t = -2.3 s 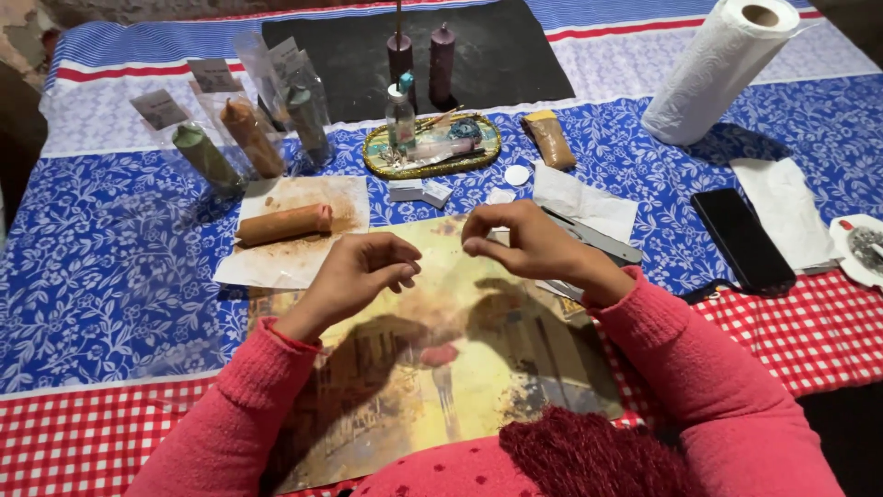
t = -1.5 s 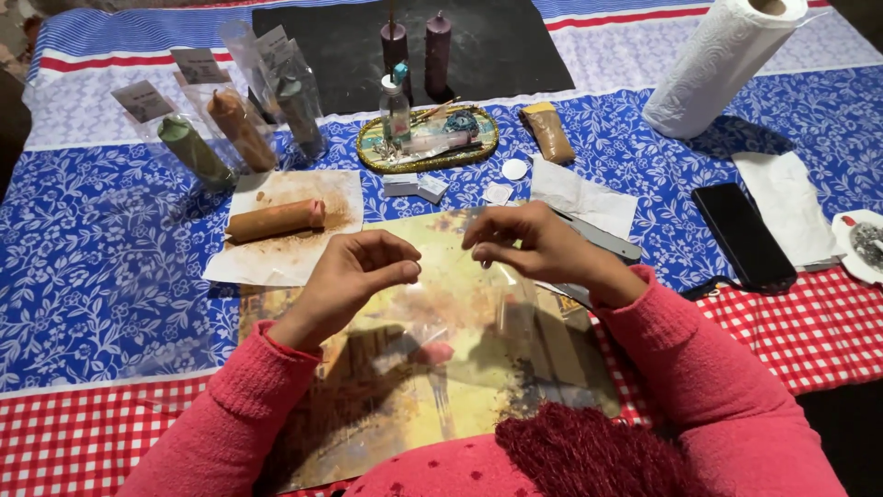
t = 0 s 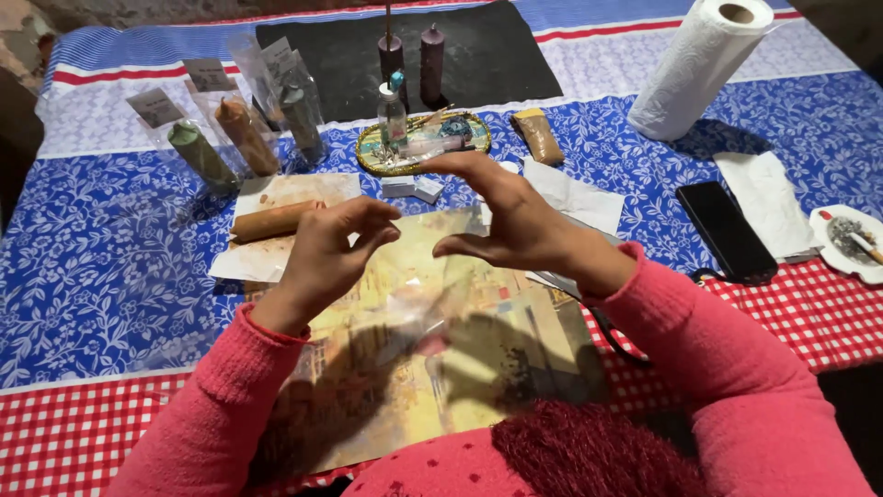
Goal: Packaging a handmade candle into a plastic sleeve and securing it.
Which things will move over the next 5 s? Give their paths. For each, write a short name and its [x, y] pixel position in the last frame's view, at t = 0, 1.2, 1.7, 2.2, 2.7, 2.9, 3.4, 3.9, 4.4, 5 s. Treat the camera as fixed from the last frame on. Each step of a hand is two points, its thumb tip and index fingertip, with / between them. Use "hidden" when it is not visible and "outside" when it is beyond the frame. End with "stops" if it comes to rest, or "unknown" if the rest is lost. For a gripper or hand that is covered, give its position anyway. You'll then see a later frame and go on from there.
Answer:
clear plastic sleeve: [439, 283] [447, 304] [454, 326] [453, 331] [465, 345] [462, 350] [461, 331] [458, 281] [452, 296] [443, 280]
left hand: [394, 231]/[393, 215] [441, 278]/[430, 233] [447, 298]/[430, 280] [454, 290]/[431, 267] [432, 358]/[443, 341] [420, 371]/[433, 355] [420, 316]/[410, 293] [427, 274]/[420, 273] [403, 260]/[402, 246] [380, 246]/[382, 244]
right hand: [435, 250]/[425, 174] [466, 281]/[472, 266] [492, 312]/[521, 296] [536, 317]/[517, 295] [468, 291]/[475, 284] [462, 302]/[475, 288] [494, 295]/[496, 283] [478, 233]/[466, 202] [446, 259]/[439, 242] [409, 343]/[402, 324]

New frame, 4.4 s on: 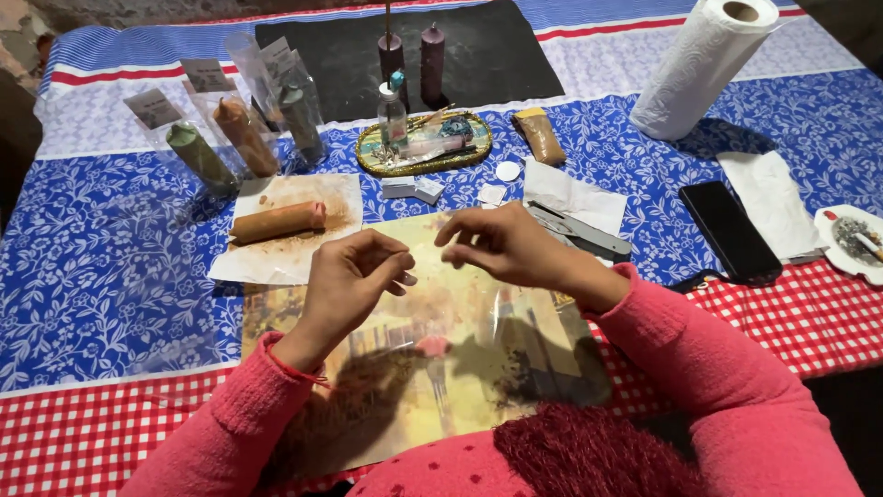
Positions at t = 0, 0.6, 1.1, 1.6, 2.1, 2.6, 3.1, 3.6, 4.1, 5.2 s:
clear plastic sleeve: [455, 297] [445, 280] [441, 270] [430, 288] [430, 281] stops
left hand: [406, 260]/[405, 246] [382, 245]/[384, 244] [385, 249]/[384, 244] [398, 265]/[400, 259] [405, 267]/[422, 261] [404, 266]/[422, 262] [412, 270]/[427, 265] [410, 272]/[424, 268] [409, 272]/[411, 270] [403, 273]/[406, 271]
right hand: [450, 259]/[442, 243] [410, 343]/[404, 324] [400, 328]/[399, 316] [434, 286]/[429, 267] [446, 260]/[453, 264] [441, 263]/[449, 268] [436, 246]/[441, 235] [437, 257]/[437, 255] [435, 260]/[436, 256] [451, 274]/[453, 268]

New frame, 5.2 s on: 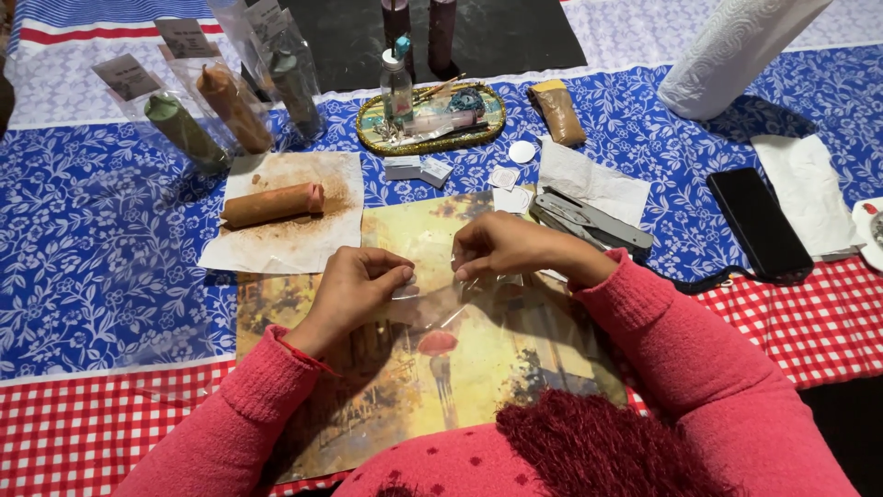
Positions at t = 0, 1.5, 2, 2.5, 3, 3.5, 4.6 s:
clear plastic sleeve: [441, 279] [445, 256] [453, 248] [450, 248] [446, 246] [446, 244] [460, 248]
black-handled scissors: hidden [612, 309] [788, 365] [508, 355] [596, 289] [514, 347] [476, 312]
left hand: [408, 272]/[410, 270] [385, 247]/[389, 241] [381, 240]/[387, 231] [374, 232]/[384, 224] [377, 239]/[385, 241] [377, 237]/[384, 237] [384, 239]/[392, 233]
right hand: [459, 276]/[461, 268] [644, 343]/[647, 305] [764, 413]/[756, 366] [511, 383]/[494, 383] [599, 295]/[553, 316] [527, 353]/[502, 391] [479, 330]/[461, 343]

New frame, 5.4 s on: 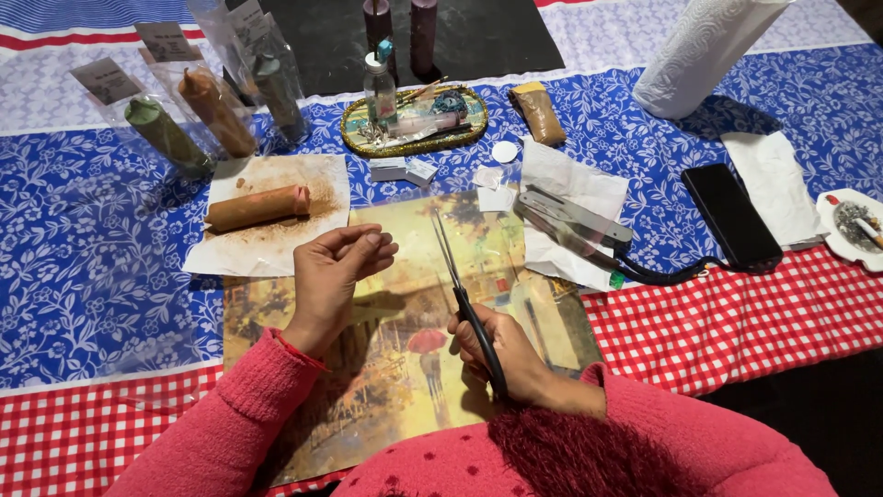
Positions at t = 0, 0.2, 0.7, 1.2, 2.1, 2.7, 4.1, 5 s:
left hand: [371, 237]/[380, 229] [370, 236]/[378, 229] [370, 237]/[379, 230] [372, 239]/[381, 231] [381, 244]/[390, 238] [383, 245]/[392, 239] [391, 252]/[399, 247] [390, 253]/[399, 247]

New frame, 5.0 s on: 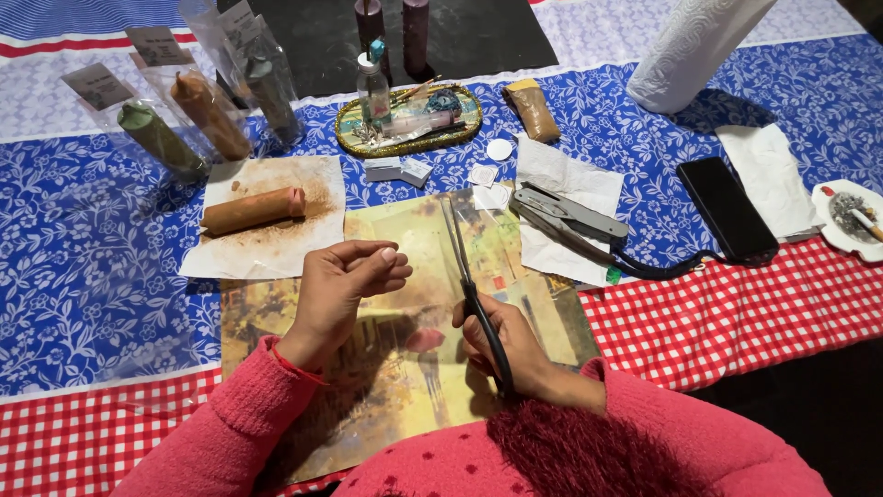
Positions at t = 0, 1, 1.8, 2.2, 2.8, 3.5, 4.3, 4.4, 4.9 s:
clear plastic sleeve: [448, 257] [449, 261] [450, 260] [446, 264] [447, 285] [480, 287] [491, 282] [483, 282] [458, 306]
black-handled scissors: [470, 293] [476, 290] [475, 290] [485, 292] [583, 210] [468, 214] [469, 215] [468, 194] [571, 319]
left hand: [385, 254]/[395, 248] [391, 261]/[401, 254] [391, 260]/[401, 253] [391, 262]/[401, 255] [385, 271]/[398, 265] [268, 312]/[265, 301] [441, 294]/[452, 231] [438, 298]/[449, 248] [423, 304]/[447, 268]
right hand: [468, 320]/[458, 328] [472, 316]/[462, 327] [472, 324]/[466, 335] [495, 317]/[465, 327] [536, 295]/[524, 236] [467, 253]/[461, 222] [481, 247]/[460, 218] [477, 229]/[466, 197] [590, 356]/[569, 347]

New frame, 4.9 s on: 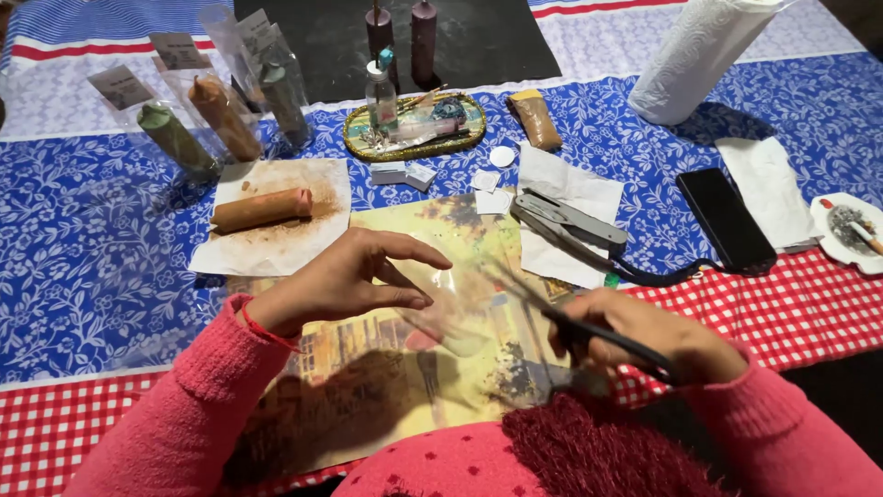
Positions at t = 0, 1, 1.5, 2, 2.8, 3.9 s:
clear plastic sleeve: [455, 304] [469, 309] [469, 307] stops
black-handled scissors: [566, 320] [496, 336] [487, 329] [484, 329] [478, 328] [560, 297]
left hand: [421, 301]/[445, 266] [438, 316]/[463, 281] [442, 319]/[461, 282] [444, 312]/[455, 282] [447, 320]/[455, 289] [436, 316]/[450, 279]
right hand: [583, 357]/[563, 348] [506, 378]/[491, 362] [491, 373]/[486, 359] [497, 373]/[484, 359] [489, 376]/[483, 359] [529, 298]/[531, 272]

